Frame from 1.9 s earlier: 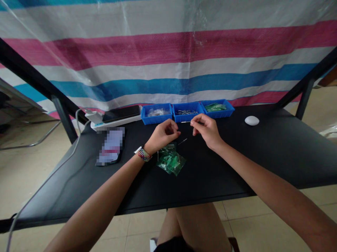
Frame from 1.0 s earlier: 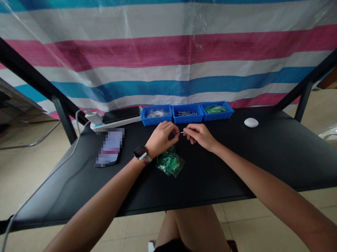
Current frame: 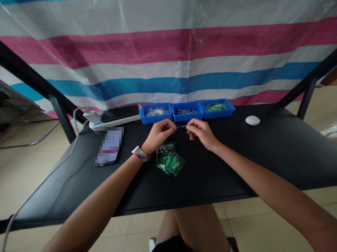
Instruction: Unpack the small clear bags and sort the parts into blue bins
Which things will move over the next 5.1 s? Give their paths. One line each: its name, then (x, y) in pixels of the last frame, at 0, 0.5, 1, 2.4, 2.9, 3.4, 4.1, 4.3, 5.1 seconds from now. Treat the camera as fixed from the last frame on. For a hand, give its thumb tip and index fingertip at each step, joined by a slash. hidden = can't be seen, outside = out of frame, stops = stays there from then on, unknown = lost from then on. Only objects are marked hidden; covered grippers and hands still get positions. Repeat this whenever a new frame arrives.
silver screw: (181, 127) (181, 127) (181, 127) (194, 114) hidden hidden hidden hidden hidden
silver screw: hidden hidden hidden hidden (158, 146) (162, 141) (168, 132) (173, 131) (177, 128)
left hand: (178, 129)/(176, 131) (176, 127)/(176, 131) (178, 127)/(176, 132) (163, 139)/(158, 142) (160, 140)/(158, 143) (159, 136)/(157, 137) (170, 126)/(167, 129) (175, 125)/(171, 129) (175, 128)/(171, 131)
right hand: (186, 127)/(187, 129) (185, 127)/(188, 129) (185, 128)/(188, 128) (196, 115)/(192, 117) (194, 119)/(190, 121) (193, 120)/(189, 122) (170, 137)/(173, 138) (172, 134)/(171, 137) (178, 131)/(183, 131)

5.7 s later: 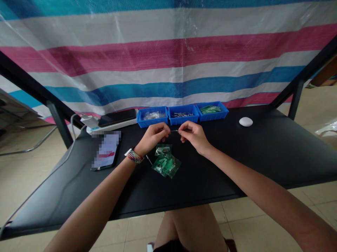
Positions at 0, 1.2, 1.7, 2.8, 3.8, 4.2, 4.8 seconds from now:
silver screw: (149, 160) (149, 160) (149, 160) (149, 160) (148, 157) (157, 145) (168, 129)
left hand: (171, 131)/(169, 134) (170, 132)/(170, 135) (171, 132)/(167, 133) (168, 131)/(167, 132) (162, 125)/(161, 127) (163, 126)/(162, 127) (171, 130)/(170, 133)
right hand: (176, 131)/(180, 131) (179, 130)/(181, 129) (178, 130)/(179, 132) (190, 119)/(187, 115) (155, 165)/(150, 160) (154, 167)/(148, 163) (172, 132)/(171, 128)

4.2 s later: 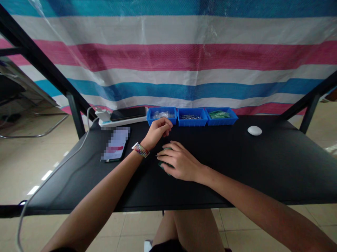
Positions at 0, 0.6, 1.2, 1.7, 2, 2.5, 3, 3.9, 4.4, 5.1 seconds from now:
silver screw: (167, 144) (180, 130) (182, 132) (182, 128) (182, 130) (182, 129) (181, 130) (208, 111) (212, 110) hidden
left hand: (173, 126)/(171, 127) (180, 131)/(178, 133) (181, 132)/(179, 132) (178, 126)/(176, 132) (180, 129)/(176, 132) (180, 129)/(176, 129) (178, 128)/(176, 133) (177, 134)/(177, 134) (176, 134)/(177, 135) (175, 131)/(175, 133)
right hand: (161, 165)/(155, 161) (182, 133)/(180, 129) (184, 130)/(186, 133) (185, 130)/(189, 132) (185, 132)/(188, 132) (185, 130)/(186, 134) (185, 131)/(187, 131) (213, 113)/(213, 114) (216, 112)/(214, 112) (175, 151)/(170, 143)

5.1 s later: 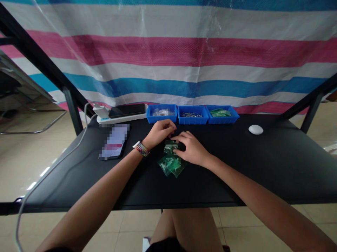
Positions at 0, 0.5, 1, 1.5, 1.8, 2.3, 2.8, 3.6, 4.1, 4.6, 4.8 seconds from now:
small green bag of parts: (171, 146) (182, 131) (182, 129) (182, 128) (183, 130) (183, 129) (183, 129) (183, 128) (184, 129) (202, 112) (225, 104)
left hand: (176, 129)/(175, 131) (184, 134)/(177, 134) (185, 135)/(180, 132) (185, 136)/(181, 133) (185, 138)/(183, 133) (185, 138)/(182, 133) (184, 139)/(183, 133) (179, 121)/(178, 133) (184, 129)/(178, 129) (181, 131)/(181, 129) (180, 131)/(181, 129)
right hand: (175, 149)/(170, 141) (185, 130)/(188, 121) (185, 128)/(186, 129) (186, 128)/(186, 128) (184, 131)/(185, 131) (186, 129)/(186, 131) (186, 130)/(186, 131) (189, 129)/(186, 128) (188, 128)/(186, 125) (210, 114)/(204, 110) (229, 111)/(224, 100)

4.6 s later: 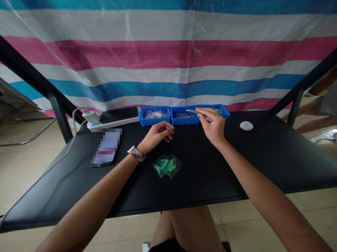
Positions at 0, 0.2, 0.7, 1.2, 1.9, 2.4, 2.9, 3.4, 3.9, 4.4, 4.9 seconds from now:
small green bag of parts: (193, 112) (216, 104) (213, 110) stops
small green bag of parts: (162, 165) (162, 165) (162, 165) (162, 166) (180, 129) (176, 130) (176, 127) (176, 129) (176, 122) (176, 129) (217, 101)
left hand: (174, 132)/(174, 130) (173, 132)/(174, 130) (173, 131)/(174, 132) (170, 127)/(169, 129) (177, 132)/(174, 133) (175, 129)/(170, 131) (171, 123)/(171, 133) (175, 128)/(169, 131) (170, 122)/(170, 131) (176, 129)/(171, 132) (173, 127)/(173, 130)
right hand: (201, 114)/(195, 110) (219, 109)/(214, 99) (212, 112)/(214, 103) (165, 174)/(160, 164) (183, 124)/(182, 132) (178, 130)/(181, 133) (181, 130)/(178, 124) (179, 129)/(181, 131) (184, 126)/(181, 123) (180, 129)/(179, 120) (221, 104)/(219, 100)

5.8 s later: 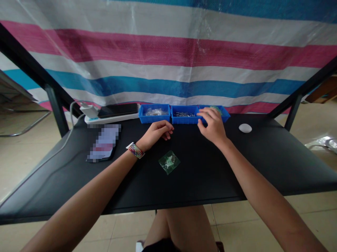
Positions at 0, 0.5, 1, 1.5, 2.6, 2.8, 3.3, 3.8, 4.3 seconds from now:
small green bag of parts: (169, 162) (169, 151) (180, 132) (178, 129) (176, 126) (176, 126) (176, 128) (175, 128) (179, 127)
left hand: (173, 127)/(172, 130) (169, 123)/(171, 126) (179, 135)/(175, 132) (176, 129)/(173, 130) (178, 135)/(176, 130) (177, 135)/(175, 131) (177, 134)/(172, 136) (177, 133)/(176, 131) (178, 130)/(174, 131)
right hand: (199, 120)/(195, 116) (166, 158)/(168, 153) (185, 122)/(181, 131) (178, 131)/(180, 131) (179, 129)/(182, 130) (179, 130)/(180, 130) (178, 130)/(180, 132) (178, 130)/(179, 133) (181, 130)/(179, 129)

